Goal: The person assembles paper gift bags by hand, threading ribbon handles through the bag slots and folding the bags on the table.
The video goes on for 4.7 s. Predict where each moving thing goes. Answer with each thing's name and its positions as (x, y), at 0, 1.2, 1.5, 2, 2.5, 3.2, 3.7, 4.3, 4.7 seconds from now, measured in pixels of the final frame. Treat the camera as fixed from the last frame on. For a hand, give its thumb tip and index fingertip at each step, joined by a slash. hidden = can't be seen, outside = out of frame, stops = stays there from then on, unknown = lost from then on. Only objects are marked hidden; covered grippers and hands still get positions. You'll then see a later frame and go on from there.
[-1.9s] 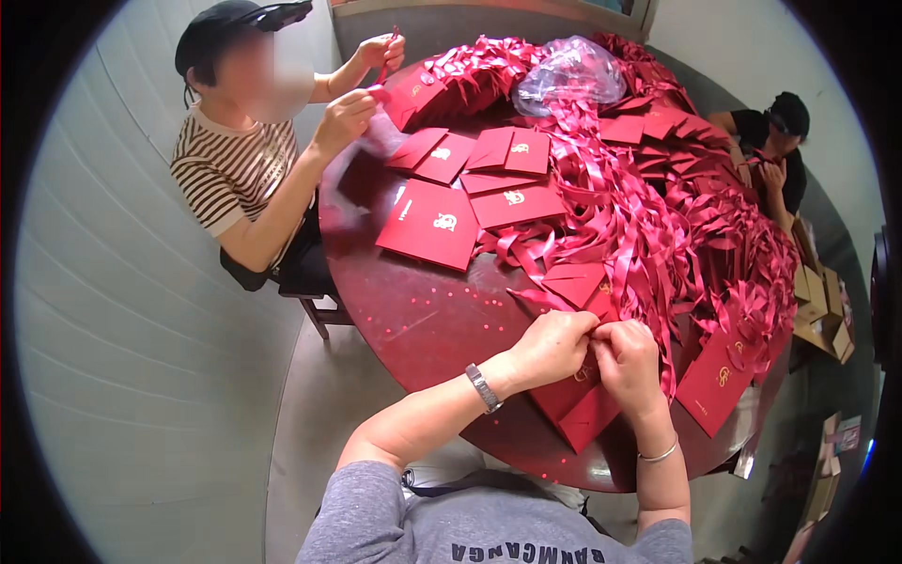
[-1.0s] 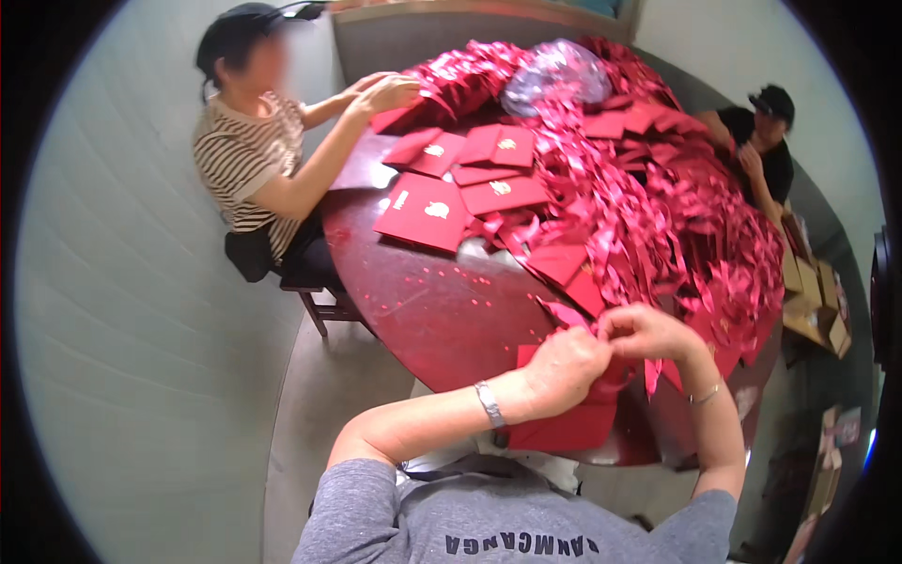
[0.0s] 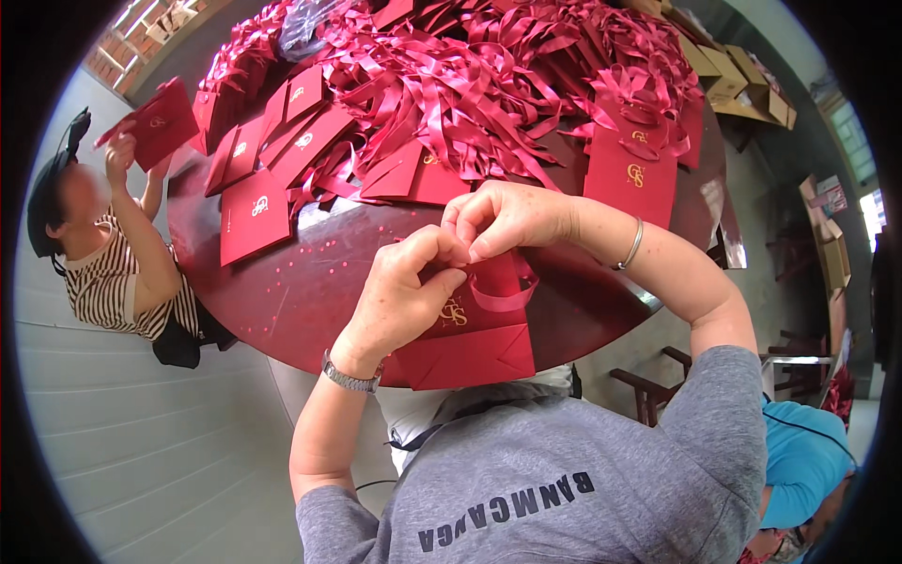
red paper gift bag with gold logo: (468, 321) (444, 360) (454, 369) (432, 318) (416, 288) (427, 289) (353, 284) (353, 284) (385, 287)
red satin ribbon handle: (502, 302) (486, 312) (511, 318) (493, 285) (493, 270) (487, 240) (450, 302) (408, 315) (407, 241)
left hand: (454, 276)/(456, 262) (448, 294)/(452, 283) (453, 307)/(461, 300) (410, 270)/(410, 257) (383, 233)/(384, 221) (403, 234)/(407, 214) (438, 301)/(416, 232) (409, 340)/(399, 324) (350, 288)/(325, 262)
right hand: (478, 261)/(474, 263) (469, 280)/(469, 277) (454, 256)/(456, 250) (477, 210)/(470, 186) (597, 268)/(585, 249) (541, 257)/(546, 248) (486, 337)/(431, 276) (417, 344)/(367, 297) (427, 293)/(411, 288)

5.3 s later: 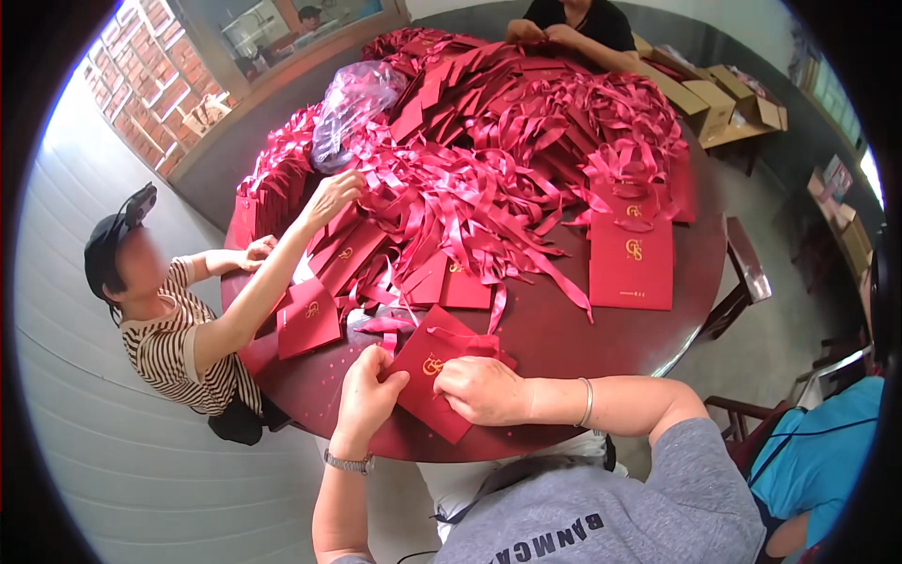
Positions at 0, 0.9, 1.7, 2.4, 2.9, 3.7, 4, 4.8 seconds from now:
red paper gift bag with gold logo: (440, 369) (485, 319) (480, 338) (500, 338) (516, 337) (501, 306) (498, 303) (504, 296)
red satin ribbon handle: (476, 343) (515, 304) (505, 287) (514, 284) (508, 287) hidden hidden hidden
left hand: (401, 376)/(390, 368) (431, 323)/(428, 305) (450, 329)/(449, 297) (460, 326)/(454, 295) (453, 319)/(452, 303) (468, 293)/(462, 282) (469, 280)/(466, 269) (437, 289)/(445, 269)
right hand: (451, 396)/(446, 391) (450, 373)/(444, 361) (474, 329)/(473, 321) (478, 317)/(476, 314) (466, 323)/(468, 318) (428, 315)/(432, 313) (424, 317)/(429, 313) (446, 298)/(452, 292)

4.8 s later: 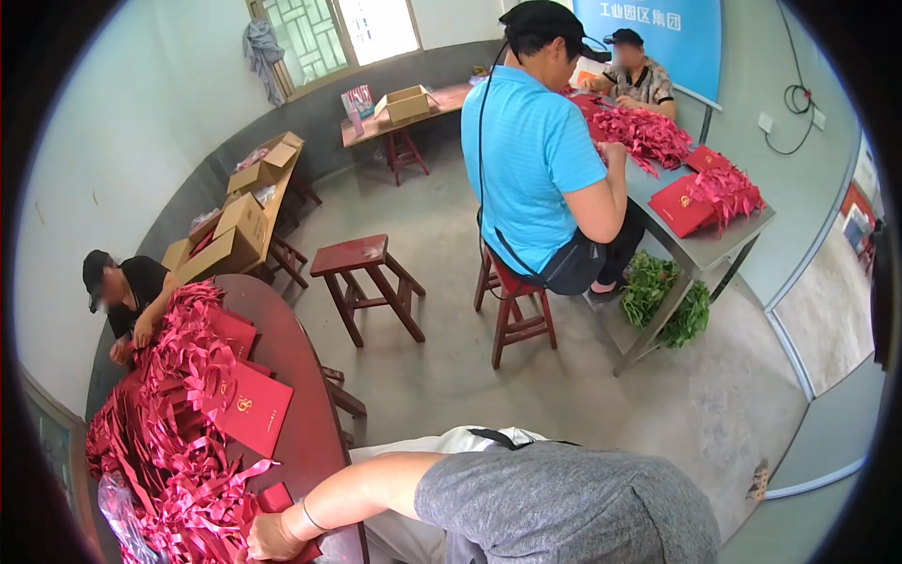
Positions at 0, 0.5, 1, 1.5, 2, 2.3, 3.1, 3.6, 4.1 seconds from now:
red paper gift bag with gold logo: (279, 513) (279, 517) (284, 526) (289, 534) (296, 531) (296, 532) (300, 530) (299, 519) (293, 534)
red satin ribbon handle: hidden hidden hidden (237, 541) (248, 483) (250, 479) (256, 533) (273, 510) (256, 508)
left hand: (255, 558)/(242, 545) (254, 559)/(242, 548) (255, 563)/(246, 555) (273, 560)/(256, 550) (270, 556)/(250, 547) (268, 555)/(247, 548) (269, 553)/(251, 547) (276, 561)/(256, 555) outside/(247, 554)
right hand: (266, 555)/(265, 549) (269, 557)/(265, 551) outside/(269, 559) (232, 537)/(226, 535) (248, 541)/(242, 542) (247, 537)/(241, 537) (260, 541)/(259, 539) (274, 559)/(272, 554) (256, 551)/(255, 549)

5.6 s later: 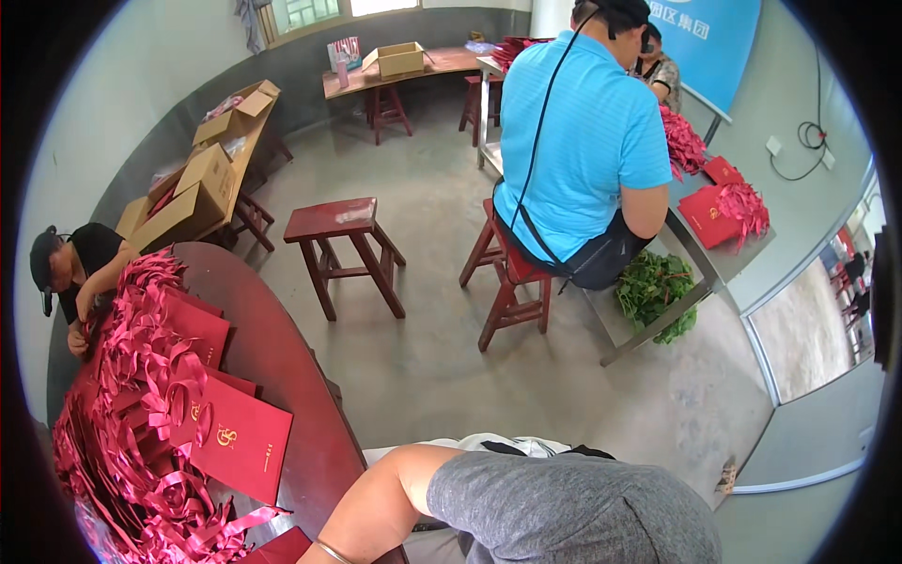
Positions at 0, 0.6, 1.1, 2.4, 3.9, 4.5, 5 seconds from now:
red paper gift bag with gold logo: (282, 550) outside outside outside outside outside outside
right hand: outside (210, 535)/(206, 534) outside/(250, 557) outside outside/(180, 536) outside outside

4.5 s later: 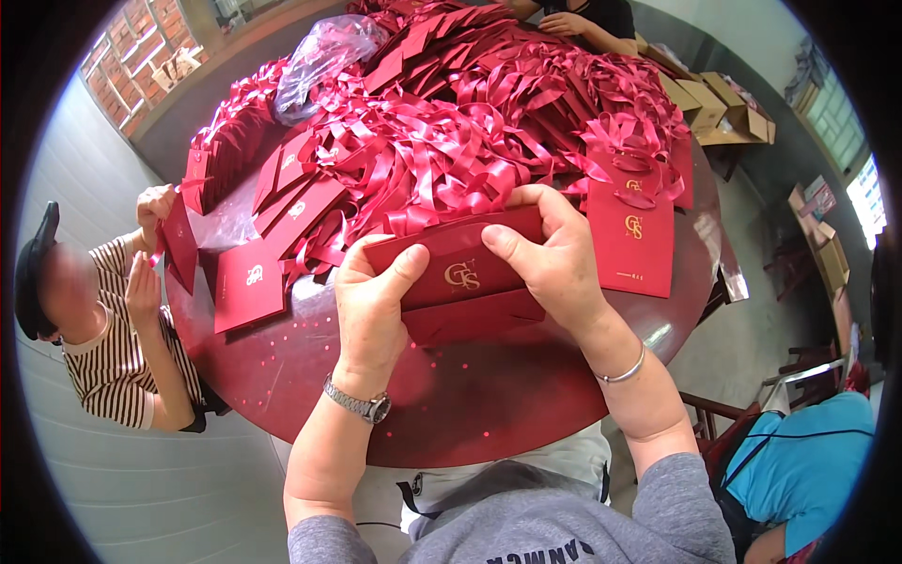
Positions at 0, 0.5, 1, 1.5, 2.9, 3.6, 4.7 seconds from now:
red paper gift bag with gold logo: (462, 278) (434, 251) (620, 218) (631, 224) stops
red paper gift bag with gold logo: (413, 242) (413, 242) (413, 242) (413, 242) (451, 285) (467, 343) (458, 353)
left hand: (421, 249)/(406, 229) (366, 227)/(367, 212) (384, 238)/(387, 225) (375, 233)/(377, 223) (416, 266)/(409, 241) (450, 301)/(438, 290) (434, 302)/(438, 284)
right hand: (484, 230)/(493, 196) (474, 236)/(475, 195) (658, 220)/(680, 209) (638, 201)/(652, 178) (501, 260)/(503, 250) (485, 269)/(487, 255) (461, 206)/(474, 195)

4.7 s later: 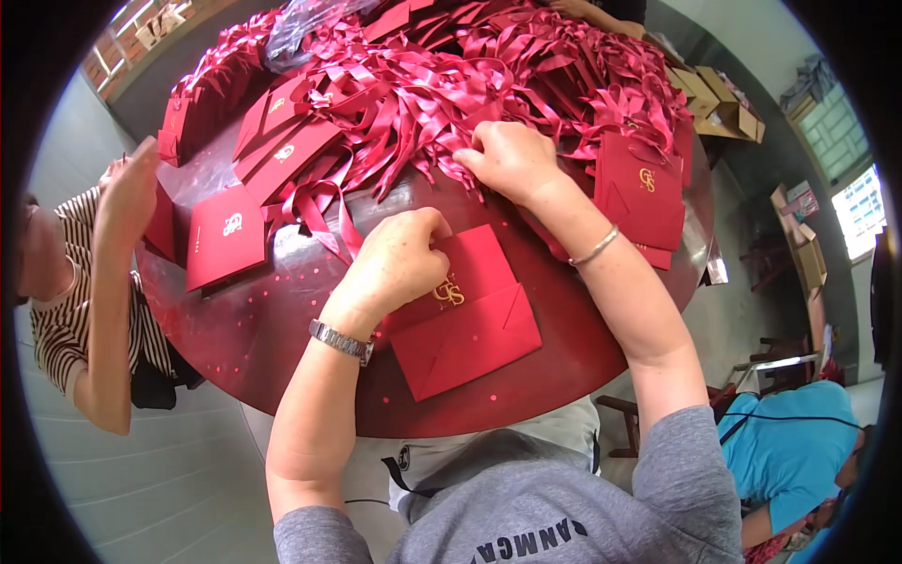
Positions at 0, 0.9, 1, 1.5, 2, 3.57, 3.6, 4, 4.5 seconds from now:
red paper gift bag with gold logo: (457, 310) (467, 310) (468, 312) (475, 304) (484, 299) (491, 306) (491, 307) (491, 302) (487, 312)
red satin ribbon handle: (533, 223) (479, 239) (478, 237) (475, 232) (473, 230) (474, 212) (475, 214) (608, 260) (608, 257)
left hand: (433, 254)/(437, 235) (460, 250)/(468, 241) (460, 251)/(466, 243) (460, 244)/(460, 238) (466, 235)/(462, 231) (453, 247)/(462, 227) (454, 252)/(464, 232) (448, 236)/(461, 228) (458, 243)/(464, 236)
right hand: (465, 156)/(476, 147) (497, 233)/(494, 224) (499, 237)/(497, 228) (498, 232)/(495, 228) (495, 235)/(497, 232) (480, 237)/(465, 219) (477, 237)/(463, 219) (486, 236)/(477, 223) (487, 248)/(474, 232)

